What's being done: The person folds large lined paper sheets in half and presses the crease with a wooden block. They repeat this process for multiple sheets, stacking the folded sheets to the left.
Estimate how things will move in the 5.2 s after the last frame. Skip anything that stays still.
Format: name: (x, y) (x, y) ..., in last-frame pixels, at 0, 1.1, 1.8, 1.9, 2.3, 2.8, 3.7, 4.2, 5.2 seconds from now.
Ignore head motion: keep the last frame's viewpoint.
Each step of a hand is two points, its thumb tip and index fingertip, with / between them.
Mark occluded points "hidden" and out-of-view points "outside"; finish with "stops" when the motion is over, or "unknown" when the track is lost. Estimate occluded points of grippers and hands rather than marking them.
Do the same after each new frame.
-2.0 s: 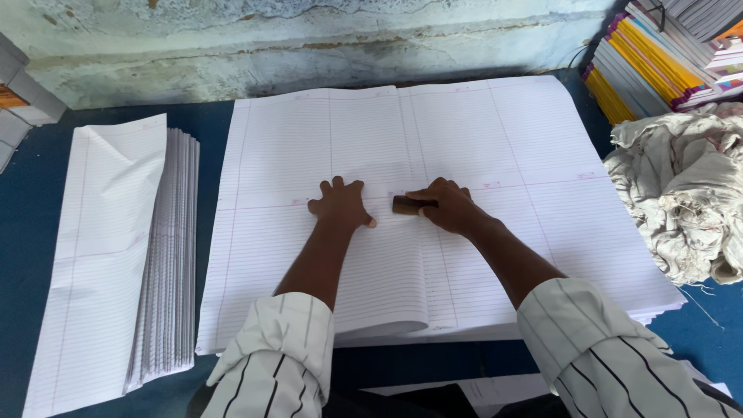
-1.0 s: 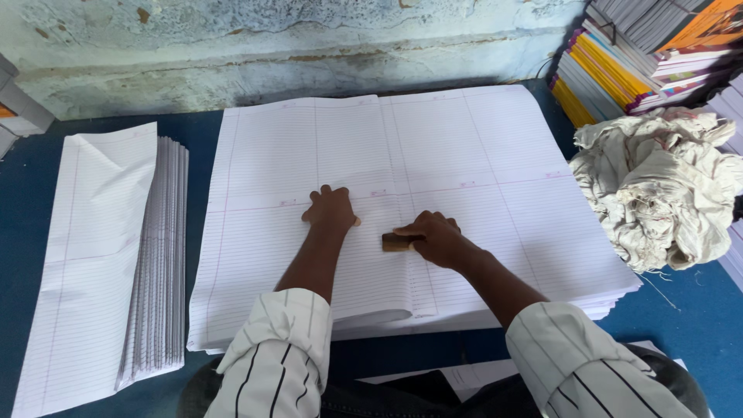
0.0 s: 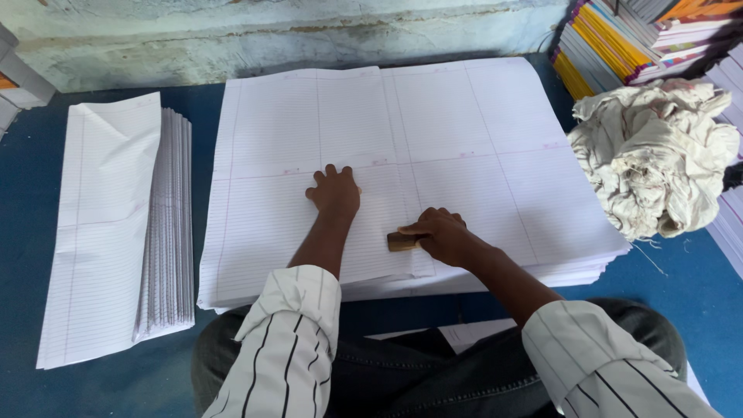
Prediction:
brown wooden block: (413, 242) (423, 269) (453, 196) (458, 185) (467, 177) (461, 175) stops
folded lined paper sheet: (310, 173) (310, 173) (310, 173) (310, 173) (310, 173) (310, 173) (307, 170) (322, 169) (383, 167)
left hand: (358, 192)/(346, 179) (352, 190)/(346, 170) (354, 192)/(344, 169) (353, 191)/(343, 168) (355, 191)/(343, 168) (346, 194)/(336, 174) (240, 196)/(219, 184) (248, 196)/(232, 200) (316, 192)/(297, 184)
right hand: (423, 244)/(400, 234) (428, 270)/(407, 267) (453, 191)/(450, 171) (462, 183)/(460, 161) (477, 176)/(476, 161) (427, 165)/(429, 152) (385, 164)/(397, 167) (402, 155)/(410, 159) (441, 139)/(452, 143)

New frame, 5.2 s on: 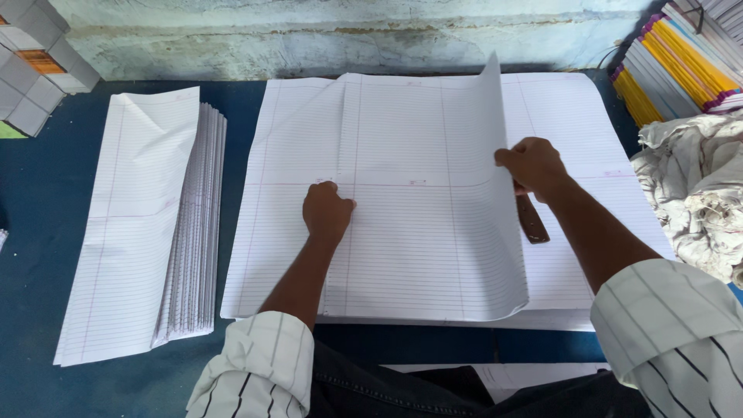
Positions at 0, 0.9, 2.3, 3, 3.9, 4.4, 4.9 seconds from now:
folded lined paper sheet: (432, 187) (410, 186) (392, 187) stops
left hand: (353, 204)/(334, 194) (337, 201)/(336, 193) (345, 198)/(340, 192) (347, 198)/(339, 196) (344, 198)/(339, 195) stops
right hand: (496, 160)/(506, 164) (452, 178)/(471, 162) (417, 190)/(435, 163) (399, 199)/(420, 165) (413, 193)/(425, 167) (408, 196)/(421, 169) (405, 198)/(417, 172)

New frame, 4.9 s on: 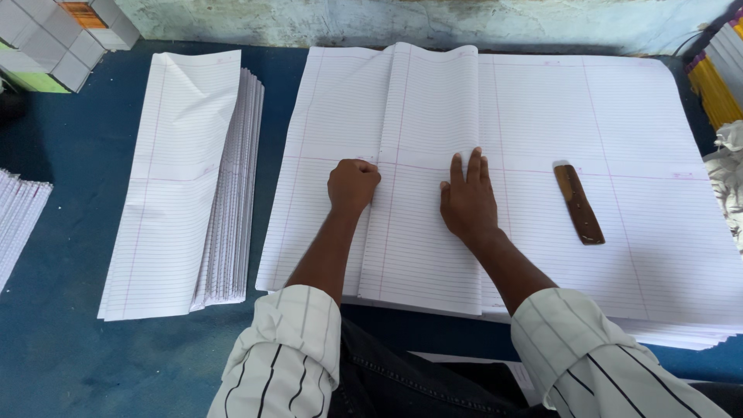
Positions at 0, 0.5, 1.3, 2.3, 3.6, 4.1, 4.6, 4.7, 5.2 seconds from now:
brown wooden block: (579, 203) (579, 203) (579, 203) (579, 203) (579, 203) (575, 203) (497, 158) (484, 161) (479, 194)
left hand: (376, 176)/(376, 178) (378, 175)/(376, 175) (378, 175)/(376, 176) (390, 168)/(392, 165) (412, 194)/(429, 153) (430, 208)/(427, 158) stops
right hand: (444, 183)/(459, 156) (442, 184)/(453, 158) (442, 184)/(448, 163) (440, 185)/(446, 162) (564, 176)/(593, 163) (568, 205)/(588, 208) (505, 165)/(490, 139) (489, 166)/(473, 142) (477, 203)/(470, 178)

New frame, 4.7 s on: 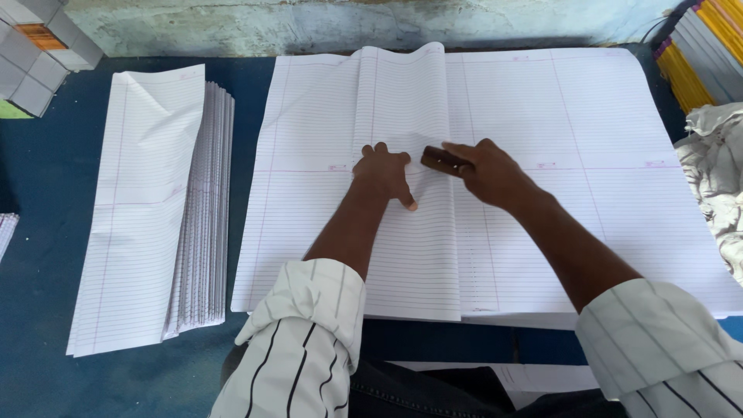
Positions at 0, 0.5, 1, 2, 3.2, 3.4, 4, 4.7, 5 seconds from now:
brown wooden block: (454, 165) (452, 198) (454, 187) (454, 140) (445, 96) (445, 88) (443, 74) (442, 71) (441, 79)
right hand: (462, 168)/(445, 145) (453, 205)/(446, 180) (456, 196)/(449, 170) (451, 151)/(448, 128) (444, 107)/(445, 86) (444, 101)/(445, 79) (442, 86)/(444, 65) (441, 83)/(445, 62) (440, 91)/(441, 69)

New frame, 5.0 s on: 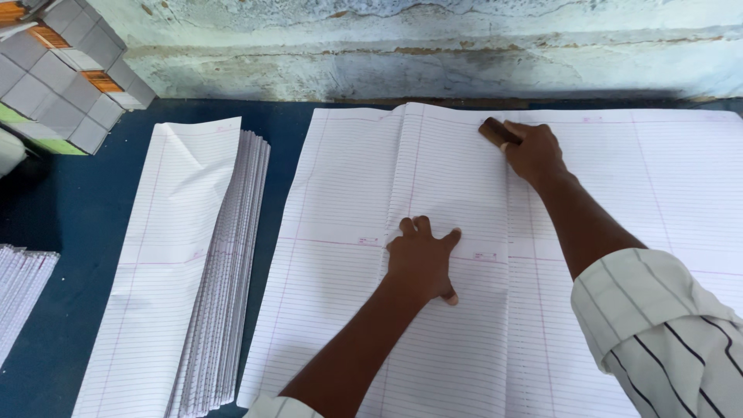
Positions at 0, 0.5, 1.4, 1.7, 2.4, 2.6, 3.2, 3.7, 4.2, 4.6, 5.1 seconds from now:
brown wooden block: (507, 139) (508, 165) (511, 211) (510, 225) (512, 255) (514, 260) (518, 272) (517, 283) (518, 300) (519, 321) (519, 355)
left hand: (454, 309)/(455, 230) (451, 307)/(454, 229) (455, 304)/(445, 226) (456, 299)/(443, 224) (457, 296)/(446, 245) (458, 297)/(447, 247) (438, 320)/(450, 247) (440, 320)/(447, 251) (441, 320)/(432, 268) (444, 318)/(427, 264) (446, 318)/(427, 260)
right hand: (503, 145)/(505, 121) (503, 173)/(503, 148) (507, 220)/(502, 193) (506, 236)/(500, 207) (508, 266)/(502, 236) (513, 273)/(506, 241) (514, 285)/(507, 253) (514, 295)/(507, 263) (515, 313)/(508, 279) (519, 333)/(508, 299) (520, 367)/(502, 331)

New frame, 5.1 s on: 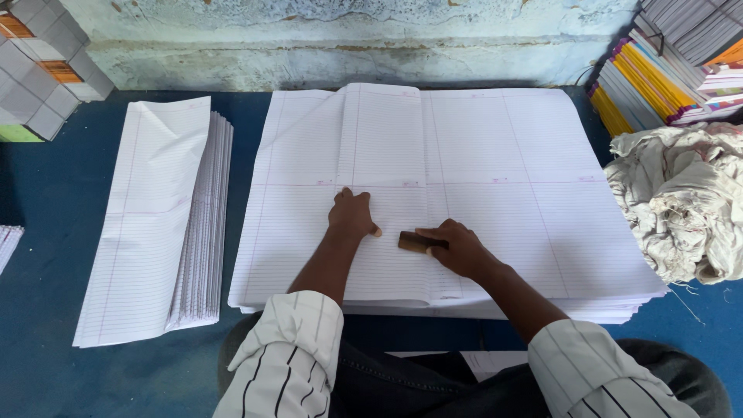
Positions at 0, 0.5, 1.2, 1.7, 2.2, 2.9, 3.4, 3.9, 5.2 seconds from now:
brown wooden block: (428, 245) (427, 264) (429, 281) (431, 290) (437, 264) (580, 216) (674, 261) (689, 319) (665, 333)
right hand: (430, 252)/(417, 232) (434, 272)/(413, 252) (435, 286)/(412, 274) (437, 296)/(416, 287) (440, 267)/(424, 258) (572, 213)/(563, 195) (675, 255)/(668, 243) (680, 306)/(676, 298) (701, 288)/(702, 292)

